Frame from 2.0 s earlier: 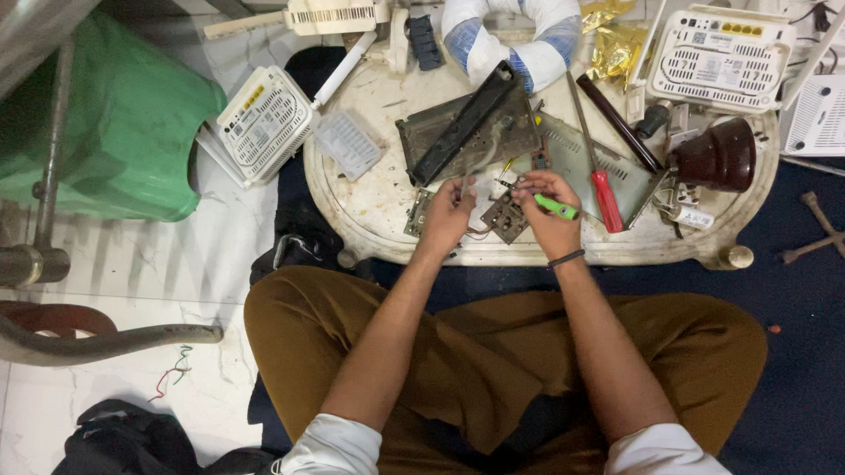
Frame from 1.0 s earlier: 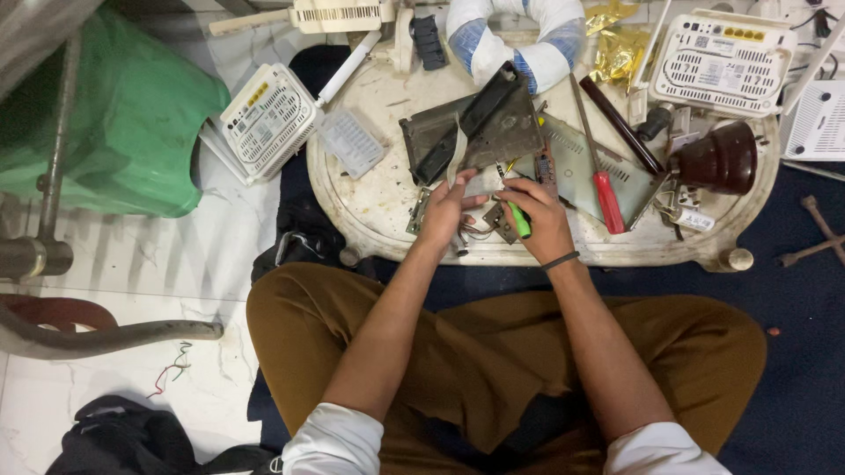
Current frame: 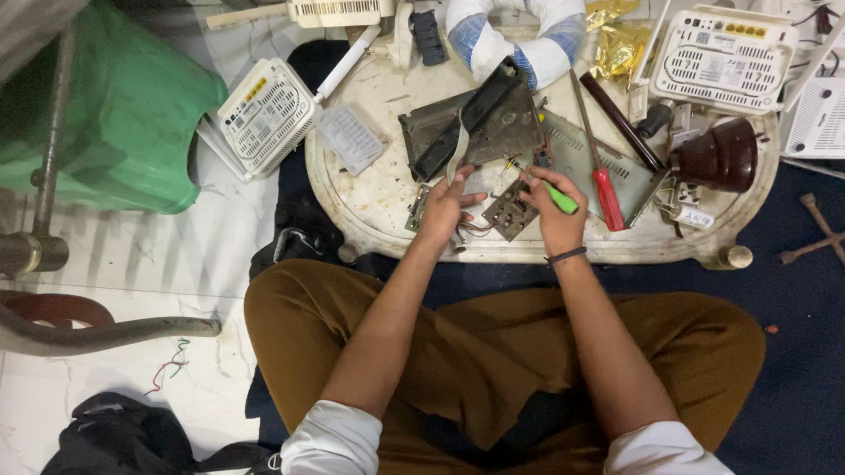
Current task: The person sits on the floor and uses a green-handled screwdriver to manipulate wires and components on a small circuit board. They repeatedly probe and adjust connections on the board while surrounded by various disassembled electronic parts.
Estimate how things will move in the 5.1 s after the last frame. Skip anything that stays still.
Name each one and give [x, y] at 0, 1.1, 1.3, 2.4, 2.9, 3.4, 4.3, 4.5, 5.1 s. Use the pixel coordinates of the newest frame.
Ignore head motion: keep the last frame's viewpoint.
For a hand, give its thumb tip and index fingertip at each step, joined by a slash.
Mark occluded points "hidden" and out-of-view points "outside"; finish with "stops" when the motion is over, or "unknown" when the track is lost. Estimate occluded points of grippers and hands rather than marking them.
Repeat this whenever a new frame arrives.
green-handled screwdriver: [554, 194] [564, 191] [570, 192] [526, 208] [537, 208] [537, 209] [508, 212] [529, 193] [551, 180]
grey ribbon cable with small connector board: [457, 152] [458, 152] [459, 152] [458, 152] [454, 151] [452, 159] [470, 146] [471, 142] [481, 145]
left hand: [459, 175]/[470, 169] [458, 174]/[470, 168] [459, 175]/[470, 167] [459, 175]/[471, 169] [457, 173]/[472, 172] [458, 165]/[471, 141] [481, 207]/[472, 177] [476, 197]/[467, 174] [488, 207]/[474, 170]
right hand: [535, 179]/[531, 170] [546, 176]/[542, 171] [553, 176]/[549, 171] [517, 203]/[513, 191] [526, 202]/[525, 193] [516, 201]/[510, 195] [510, 218]/[498, 191] [532, 198]/[527, 174] [544, 188]/[556, 173]

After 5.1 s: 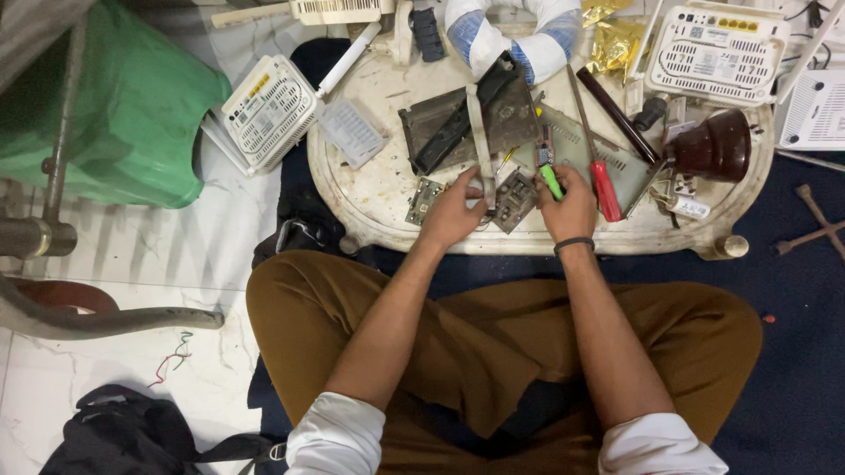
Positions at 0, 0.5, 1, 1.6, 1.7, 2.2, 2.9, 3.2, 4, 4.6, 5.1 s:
green-handled screwdriver: [549, 177] [557, 171] [501, 197] [502, 198] [509, 194] [547, 171] [540, 179] [519, 190] [518, 190] [582, 190] [552, 206]
grey ribbon cable with small connector board: [481, 142] [481, 144] [480, 147] [494, 141] [494, 140] [519, 202] [501, 163] [466, 185] [468, 185] [467, 188] [457, 179]
left hand: [487, 204]/[474, 167] [472, 200]/[470, 182] [476, 198]/[472, 172] [485, 194]/[485, 180] [487, 196]/[485, 185] [508, 213]/[515, 204] [501, 194]/[507, 181] [474, 167]/[484, 162] [460, 154]/[473, 138] [475, 166]/[480, 157] [451, 156]/[456, 136]
right hand: [542, 185]/[554, 170] [531, 185]/[557, 165] [494, 205]/[501, 184] [494, 206]/[496, 191] [498, 201]/[498, 189] [530, 175]/[528, 168] [515, 199]/[523, 184] [497, 215]/[499, 191] [498, 207]/[496, 193] [592, 166]/[548, 166] [528, 186]/[507, 184]

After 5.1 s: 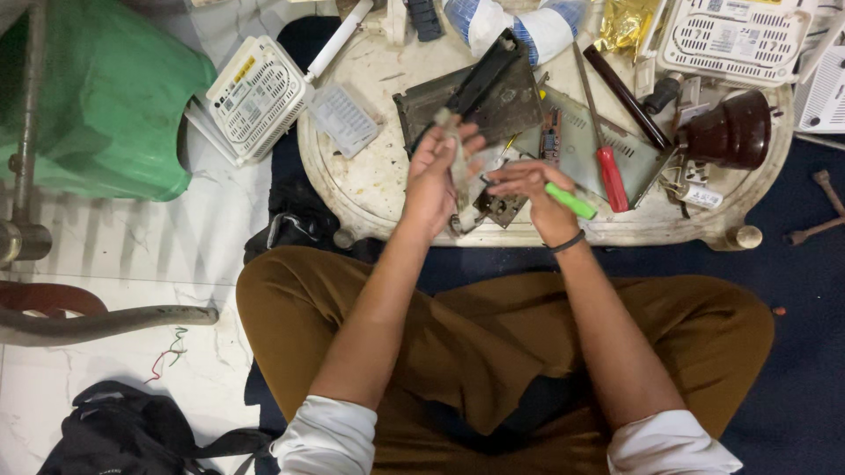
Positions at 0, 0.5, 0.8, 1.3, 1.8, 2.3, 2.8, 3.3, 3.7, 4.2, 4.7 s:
green-handled screwdriver: [557, 194] [560, 197] [572, 197] [588, 184] [568, 201] [557, 211] [561, 205] [565, 200] stops
grey ribbon cable with small connector board: [457, 165] [497, 133] [541, 126] [494, 131] [501, 137] [504, 137] stops
left hand: [450, 141]/[456, 119] [467, 149]/[471, 126] [515, 191]/[527, 180] [501, 179]/[509, 161] [501, 183]/[510, 174] [501, 183]/[510, 169] [504, 184]/[509, 175] stops
right hand: [532, 173]/[510, 170] [511, 184]/[521, 180] [525, 176]/[540, 171] [574, 166]/[531, 163] [513, 182]/[519, 177] [505, 183]/[513, 179] stops

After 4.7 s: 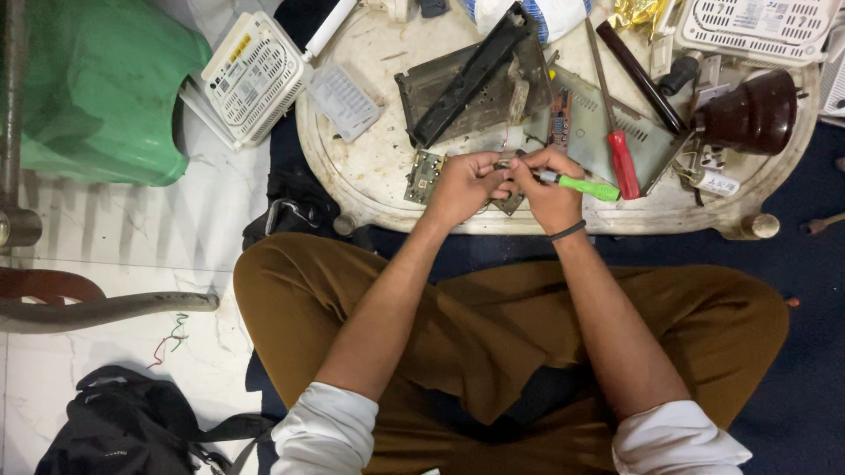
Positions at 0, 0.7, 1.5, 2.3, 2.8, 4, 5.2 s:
left hand: [508, 173]/[516, 161] [506, 171]/[515, 161] [504, 170]/[515, 161] [507, 171]/[516, 162] [507, 170]/[516, 164] [509, 176]/[513, 173] [508, 177]/[511, 183]

